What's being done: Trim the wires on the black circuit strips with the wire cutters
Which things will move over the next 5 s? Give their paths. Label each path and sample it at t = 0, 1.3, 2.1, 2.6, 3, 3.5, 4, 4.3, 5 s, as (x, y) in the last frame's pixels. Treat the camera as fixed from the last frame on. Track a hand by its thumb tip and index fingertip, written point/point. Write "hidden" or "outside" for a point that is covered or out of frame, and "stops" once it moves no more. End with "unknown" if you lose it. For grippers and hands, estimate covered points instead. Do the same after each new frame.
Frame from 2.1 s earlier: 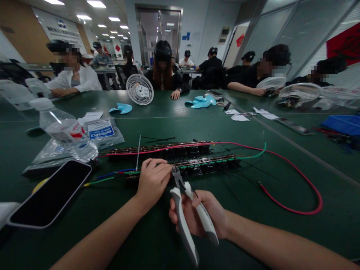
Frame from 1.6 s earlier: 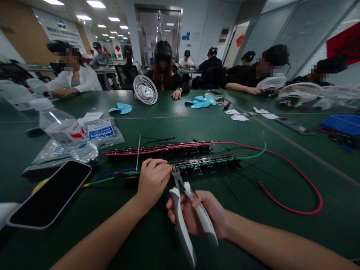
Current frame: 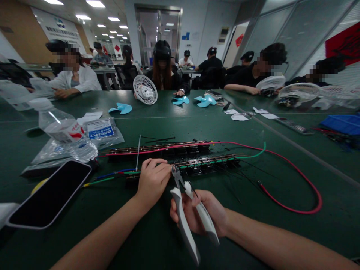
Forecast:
right hand: (193, 202)/(177, 205) (192, 203)/(172, 205) (194, 200)/(180, 208) (195, 200)/(174, 206) (191, 203)/(169, 207) (186, 206)/(169, 210) (194, 199)/(179, 207) (190, 198)/(181, 205) (192, 199)/(169, 210)

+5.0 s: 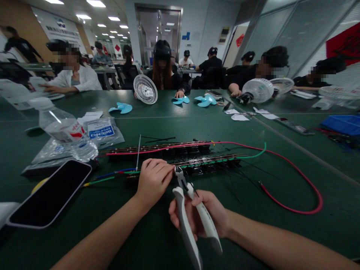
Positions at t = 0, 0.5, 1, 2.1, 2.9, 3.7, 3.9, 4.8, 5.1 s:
right hand: (192, 199)/(169, 210) (192, 206)/(163, 217) (190, 205)/(165, 219) (190, 206)/(164, 217) (191, 202)/(176, 218) (191, 202)/(168, 215) (191, 201)/(168, 214) (191, 200)/(176, 212) (192, 201)/(172, 214)

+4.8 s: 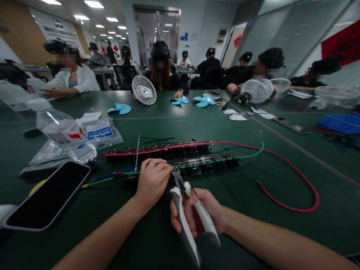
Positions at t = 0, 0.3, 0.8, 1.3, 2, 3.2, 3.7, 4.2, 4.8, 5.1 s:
right hand: (190, 199)/(175, 212) (191, 201)/(171, 214) (190, 201)/(161, 211) (191, 200)/(165, 213) (191, 198)/(170, 213) (193, 198)/(175, 211) (192, 197)/(168, 212) (193, 196)/(172, 209) stops

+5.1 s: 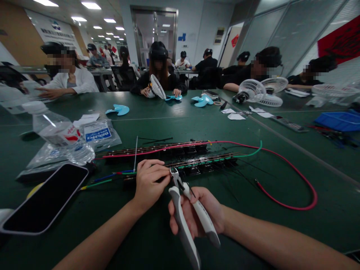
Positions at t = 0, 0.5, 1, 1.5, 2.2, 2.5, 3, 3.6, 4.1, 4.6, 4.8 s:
right hand: (191, 197)/(171, 211) (190, 198)/(174, 211) (190, 199)/(177, 213) (189, 199)/(174, 213) (190, 200)/(178, 212) (190, 200)/(178, 213) (190, 200)/(168, 215) (191, 199)/(176, 214) (193, 198)/(187, 215) (191, 200)/(168, 215) (190, 201)/(165, 217)

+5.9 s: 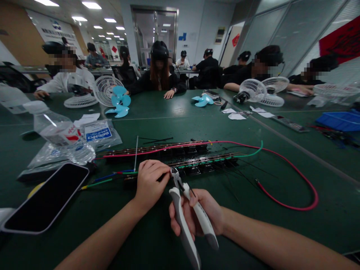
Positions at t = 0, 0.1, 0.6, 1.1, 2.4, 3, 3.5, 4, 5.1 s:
right hand: (190, 200)/(171, 216) (191, 199)/(172, 215) (190, 200)/(176, 215) (190, 200)/(165, 214) (191, 197)/(170, 211) (191, 198)/(176, 211) (191, 199)/(178, 212) (190, 199)/(180, 213) (189, 199)/(167, 212)

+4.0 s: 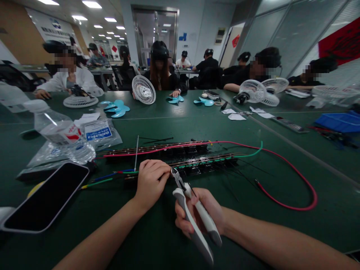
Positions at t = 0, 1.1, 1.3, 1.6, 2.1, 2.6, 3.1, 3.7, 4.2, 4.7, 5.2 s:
right hand: (191, 198)/(180, 213) (190, 198)/(167, 211) (190, 199)/(167, 211) (190, 198)/(172, 211) (190, 198)/(176, 212) (190, 199)/(177, 212) (189, 199)/(178, 213) (189, 198)/(166, 211) (189, 198)/(164, 210) (189, 199)/(165, 211) (189, 198)/(173, 211)

